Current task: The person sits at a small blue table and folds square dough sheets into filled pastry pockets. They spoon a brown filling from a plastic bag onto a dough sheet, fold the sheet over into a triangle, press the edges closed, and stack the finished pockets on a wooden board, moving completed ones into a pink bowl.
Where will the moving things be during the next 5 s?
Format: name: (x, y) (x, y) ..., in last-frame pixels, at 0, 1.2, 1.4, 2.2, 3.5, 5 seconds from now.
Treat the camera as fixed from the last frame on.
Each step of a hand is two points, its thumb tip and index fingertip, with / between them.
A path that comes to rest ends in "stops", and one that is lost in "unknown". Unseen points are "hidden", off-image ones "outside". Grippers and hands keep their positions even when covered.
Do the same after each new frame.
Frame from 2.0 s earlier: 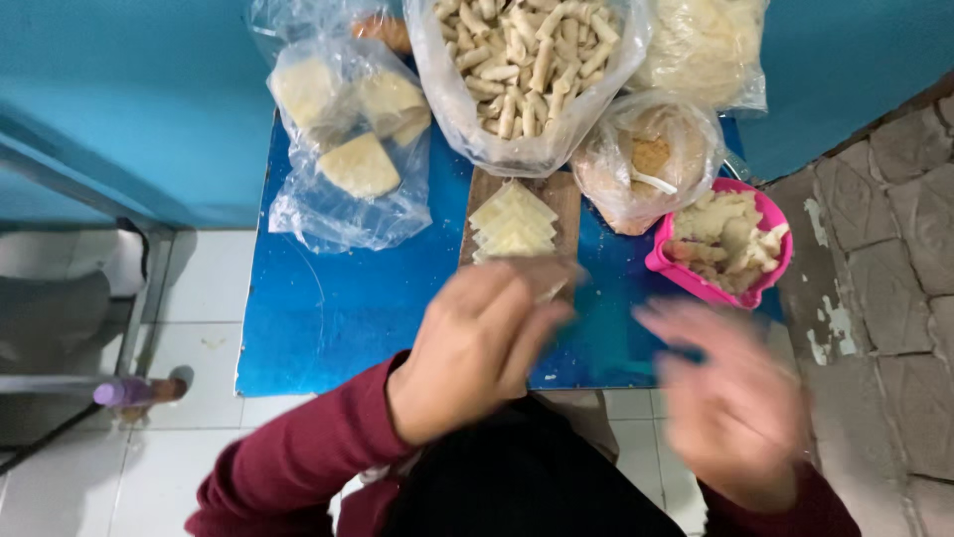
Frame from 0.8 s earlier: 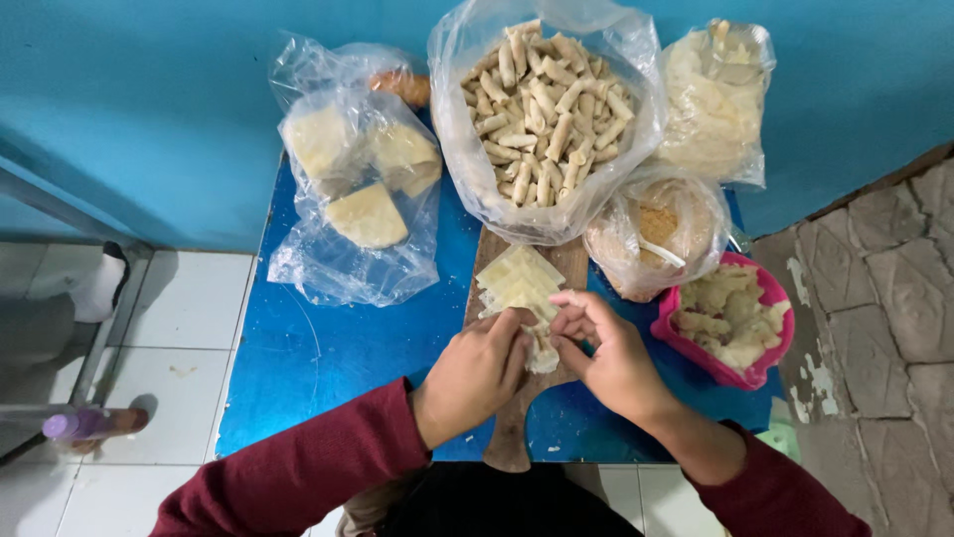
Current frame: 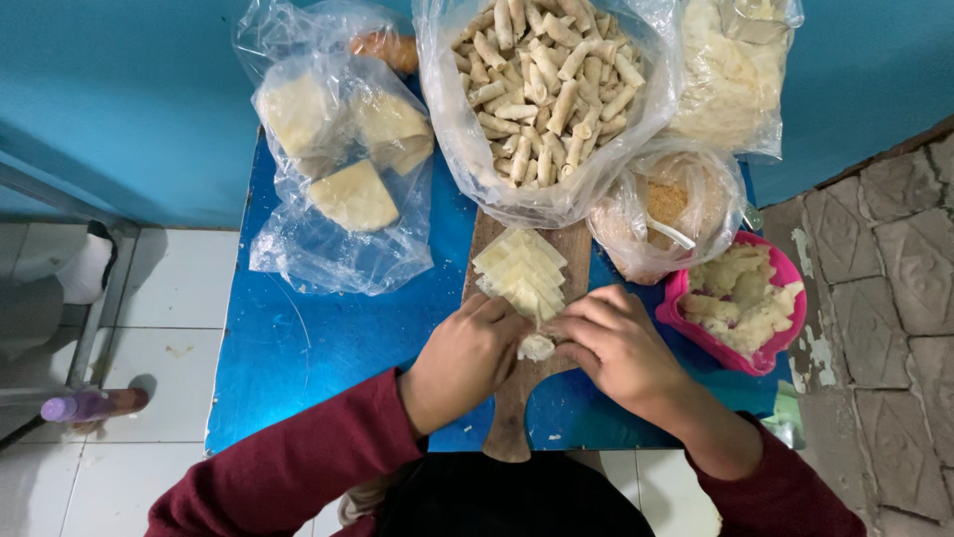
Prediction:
thin pale dough sheet: (537, 333) (542, 324) (538, 321) (530, 314) (524, 307) (514, 283)
left hand: (519, 345)/(529, 330) (524, 340)/(528, 323) (522, 328)/(523, 318) (521, 321)/(516, 313) (513, 322)/(509, 303) (502, 303)/(505, 269)
right hand: (563, 348)/(549, 325) (554, 342)/(553, 316) (554, 348)/(551, 335) (545, 322)/(542, 308) (543, 311)/(534, 300) (547, 305)/(528, 278)

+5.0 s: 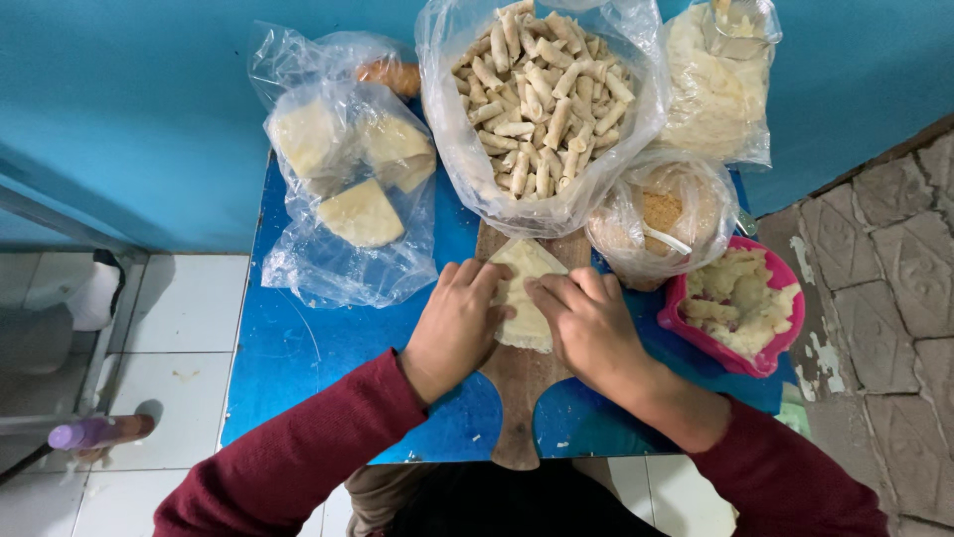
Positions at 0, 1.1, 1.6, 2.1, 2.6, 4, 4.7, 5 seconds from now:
thin pale dough sheet: (517, 292) (566, 304) (575, 309) (571, 307) (573, 312) stops
left hand: (507, 312)/(508, 279) (562, 318)/(558, 283) (563, 315)/(583, 279) (562, 316)/(574, 266) (564, 323)/(574, 271) (568, 327)/(567, 261) stops
right hand: (551, 313)/(531, 288) (708, 307)/(723, 276) (672, 334)/(667, 319) (665, 327)/(674, 310) (619, 361)/(606, 326) (637, 344)/(597, 328) (634, 341)/(594, 336) (634, 342)/(598, 337)

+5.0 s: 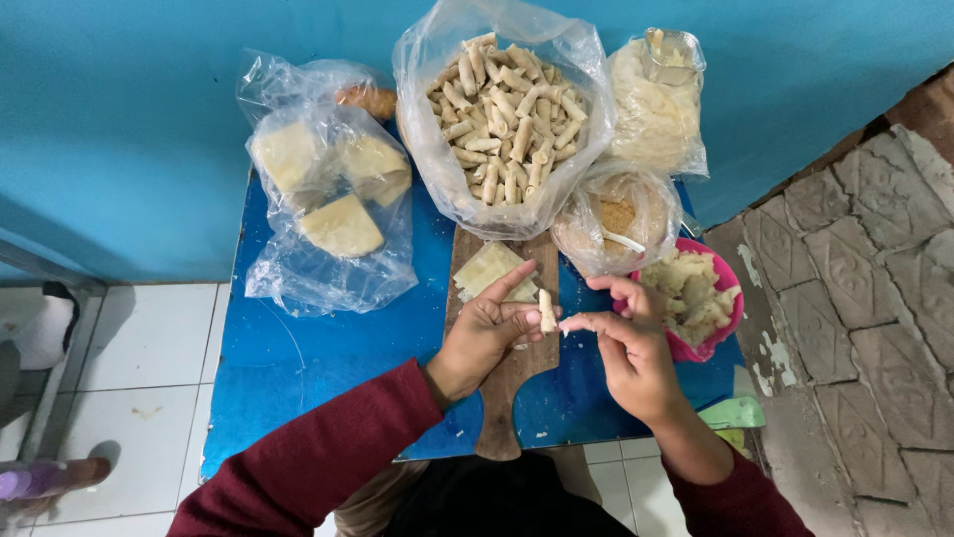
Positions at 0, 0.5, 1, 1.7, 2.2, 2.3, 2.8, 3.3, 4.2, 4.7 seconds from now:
small white plastic spoon: (623, 240) (623, 240) (623, 240) (623, 240) (623, 240) (623, 240) (623, 240) (623, 240) (623, 240) (618, 209)
thin pale dough sheet: (547, 312) (551, 316) (550, 315) (551, 315) (551, 317) (551, 317) (511, 231) hidden hidden hidden
left hand: (537, 318)/(531, 263) (540, 323)/(535, 267) (540, 323)/(534, 265) (539, 323)/(533, 265) (542, 324)/(536, 266) (541, 326)/(536, 267) (504, 249)/(485, 187) (500, 141)/(523, 105) (476, 349)/(499, 326) (476, 352)/(480, 345)
right hand: (601, 333)/(568, 328) (601, 324)/(562, 310) (604, 329)/(566, 320) (614, 320)/(570, 316) (611, 321)/(563, 314) (610, 322)/(560, 319) (584, 324)/(539, 304) (544, 327)/(520, 299) (607, 282)/(598, 271) (623, 216)/(629, 213)

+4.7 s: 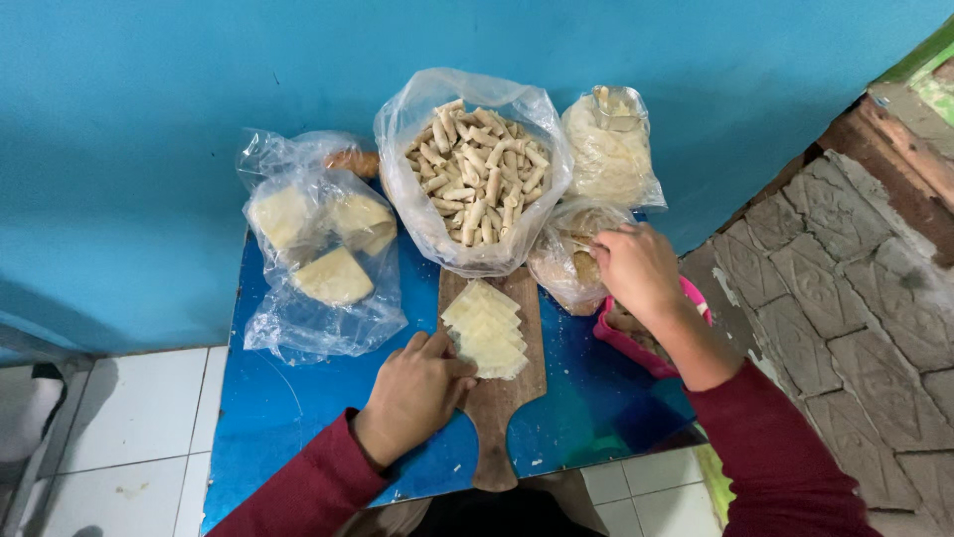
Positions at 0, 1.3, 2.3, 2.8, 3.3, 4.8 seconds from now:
small white plastic spoon: (587, 242) (537, 337) (526, 345) (627, 258) (590, 268) (590, 268)
left hand: (468, 385)/(471, 378) (473, 360)/(459, 338) (466, 355)/(465, 321) (473, 355)/(470, 320) (478, 356)/(484, 324) (484, 359)/(478, 350)
right hand: (593, 248)/(598, 245) (575, 335)/(566, 328) (566, 355)/(555, 344) (649, 274)/(644, 266) (521, 367)/(532, 355) (503, 352)/(514, 351)

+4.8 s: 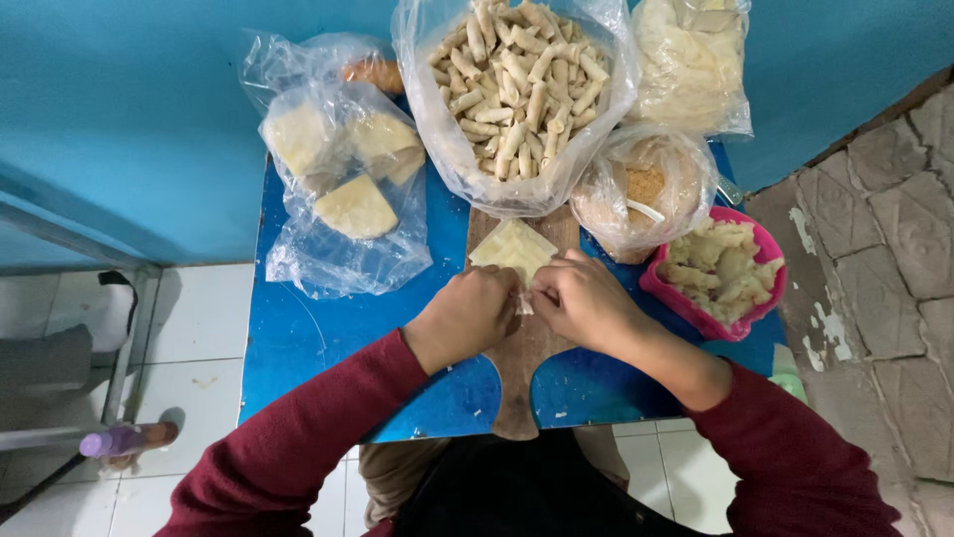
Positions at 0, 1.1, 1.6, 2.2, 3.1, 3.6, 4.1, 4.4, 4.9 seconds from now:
small white plastic spoon: (644, 210) (644, 210) (644, 210) (644, 210) (640, 205) (639, 199) (645, 180) (655, 176) (674, 171)
thin pale dough sheet: (523, 297) (521, 287) (518, 281) (509, 273) hidden hidden hidden hidden hidden
left hand: (513, 305)/(508, 295) (503, 299)/(508, 292) (498, 303)/(501, 291) (492, 290)/(491, 272) (484, 301)/(490, 281) (487, 295)/(489, 281) stops
right hand: (534, 299)/(546, 299) (536, 294)/(533, 285) (534, 284)/(530, 277) (538, 286)/(518, 266) (646, 205)/(661, 202) (651, 194)/(663, 193) (657, 175)/(666, 178) (695, 162)/(689, 163) (704, 166)/(693, 168)

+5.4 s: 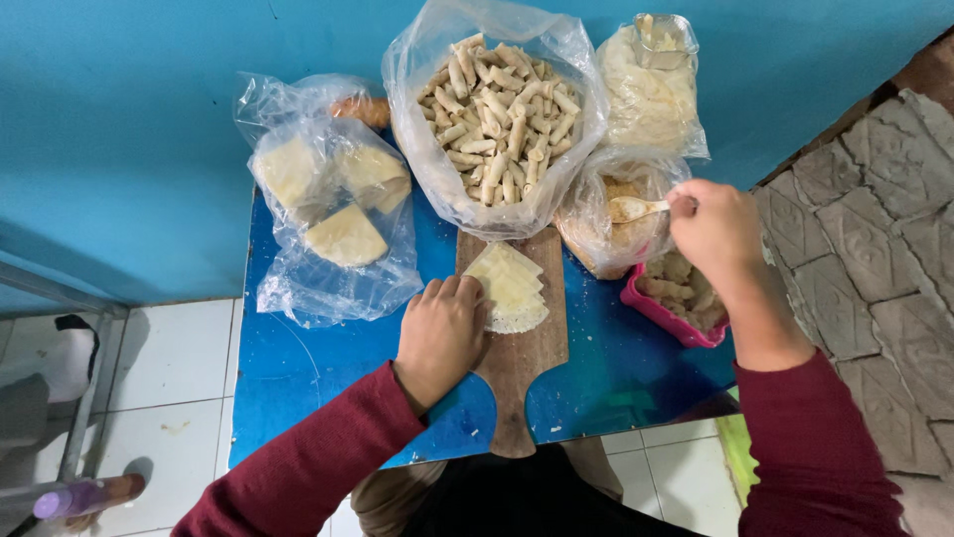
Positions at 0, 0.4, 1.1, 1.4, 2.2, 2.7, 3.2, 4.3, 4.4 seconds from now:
small white plastic spoon: (647, 207) (657, 211) (581, 271) (537, 296) (540, 298) (662, 211) (628, 231) stops
left hand: (485, 310)/(473, 301) (484, 309)/(468, 300) (484, 304)/(473, 300) (481, 310)/(471, 299) (490, 318)/(482, 314) (492, 308)/(491, 291) (501, 313)/(505, 287) (501, 333)/(501, 303) (502, 311)/(501, 300)
right hand: (681, 196)/(669, 195) (686, 201)/(681, 198) (625, 268)/(611, 263) (577, 310)/(562, 299) (579, 317)/(565, 303) (685, 229)/(676, 223) (538, 318)/(550, 310) (522, 304)/(525, 297) (526, 307)/(525, 299)

